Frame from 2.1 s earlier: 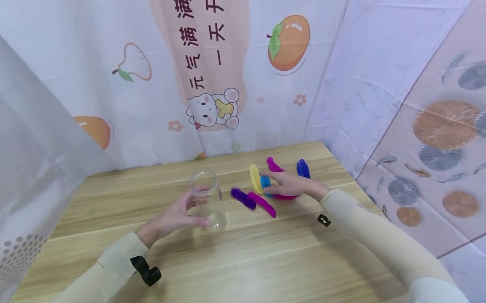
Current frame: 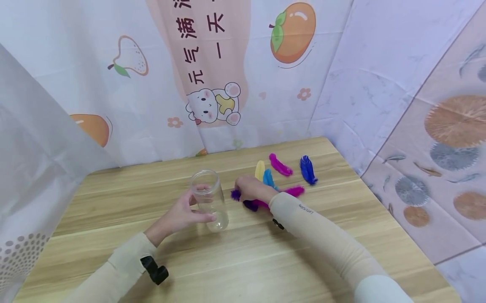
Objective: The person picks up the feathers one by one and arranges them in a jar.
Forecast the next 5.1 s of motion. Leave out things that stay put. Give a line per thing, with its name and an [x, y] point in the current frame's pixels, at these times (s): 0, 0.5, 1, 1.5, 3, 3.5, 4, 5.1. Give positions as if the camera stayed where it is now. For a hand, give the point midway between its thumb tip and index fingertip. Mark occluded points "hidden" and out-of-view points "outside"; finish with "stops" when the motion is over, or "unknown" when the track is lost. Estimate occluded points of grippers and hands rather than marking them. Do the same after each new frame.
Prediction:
purple feather: [246, 201] [245, 202] [248, 204] [244, 203] [236, 193] [235, 183] [233, 179] [220, 164]
right hand: [236, 198] [236, 200] [236, 204] [235, 198] [229, 190] [228, 179] [225, 176] [212, 160]

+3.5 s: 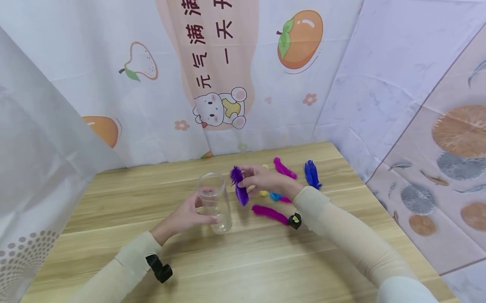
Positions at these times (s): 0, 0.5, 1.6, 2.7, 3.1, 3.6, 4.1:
purple feather: [240, 186] [238, 182] [226, 168] [211, 167] [211, 171] stops
right hand: [233, 182] [230, 179] [219, 164] [204, 163] [204, 169] [204, 171] [205, 173]

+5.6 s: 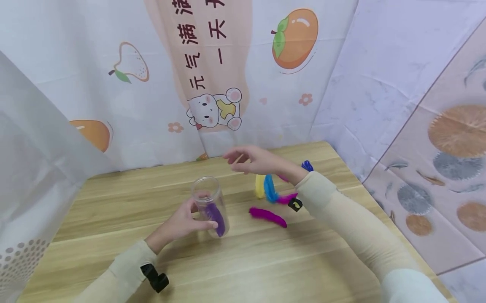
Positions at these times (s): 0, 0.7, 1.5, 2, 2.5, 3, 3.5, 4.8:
right hand: [225, 164] [259, 168] [264, 183] [265, 187] [264, 189] [265, 185] [265, 178] [264, 178]

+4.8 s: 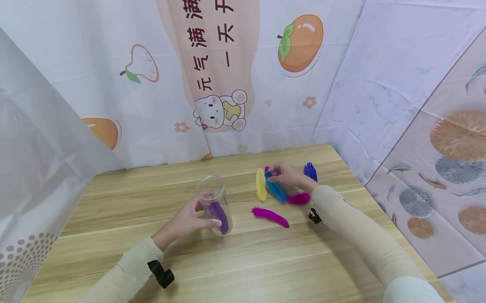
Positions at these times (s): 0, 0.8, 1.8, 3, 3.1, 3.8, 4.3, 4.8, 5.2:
light blue feather: [274, 187] [270, 190] [268, 197] [249, 186] [248, 185] [242, 183] [237, 181] [227, 173] [221, 171]
right hand: [268, 178] [263, 184] [255, 190] [237, 175] [235, 173] [229, 169] [224, 167] [215, 158] [210, 153]

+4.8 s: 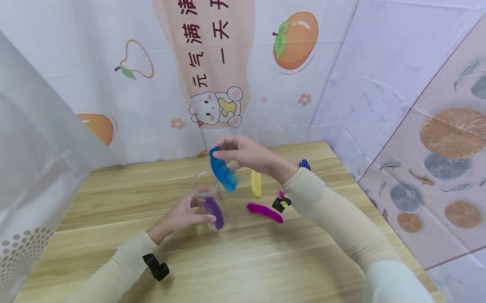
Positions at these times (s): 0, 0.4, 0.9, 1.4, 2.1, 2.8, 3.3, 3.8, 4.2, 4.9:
light blue feather: [222, 170] [216, 167] [207, 163] [201, 166] [201, 174] [201, 174] [213, 213] stops
right hand: [210, 154] [204, 150] [198, 146] [193, 149] [191, 159] [191, 158] [191, 158] [203, 152] [240, 171] [284, 188]

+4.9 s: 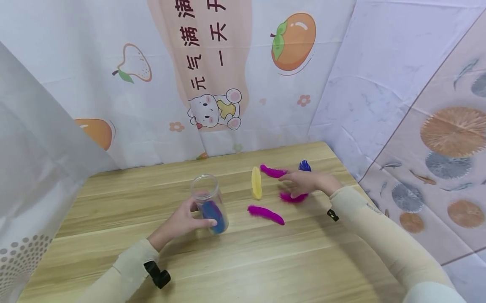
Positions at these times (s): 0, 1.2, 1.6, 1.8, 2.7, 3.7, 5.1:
right hand: [284, 189] [292, 199] [292, 201] [293, 201] [293, 202] [291, 202] [282, 193]

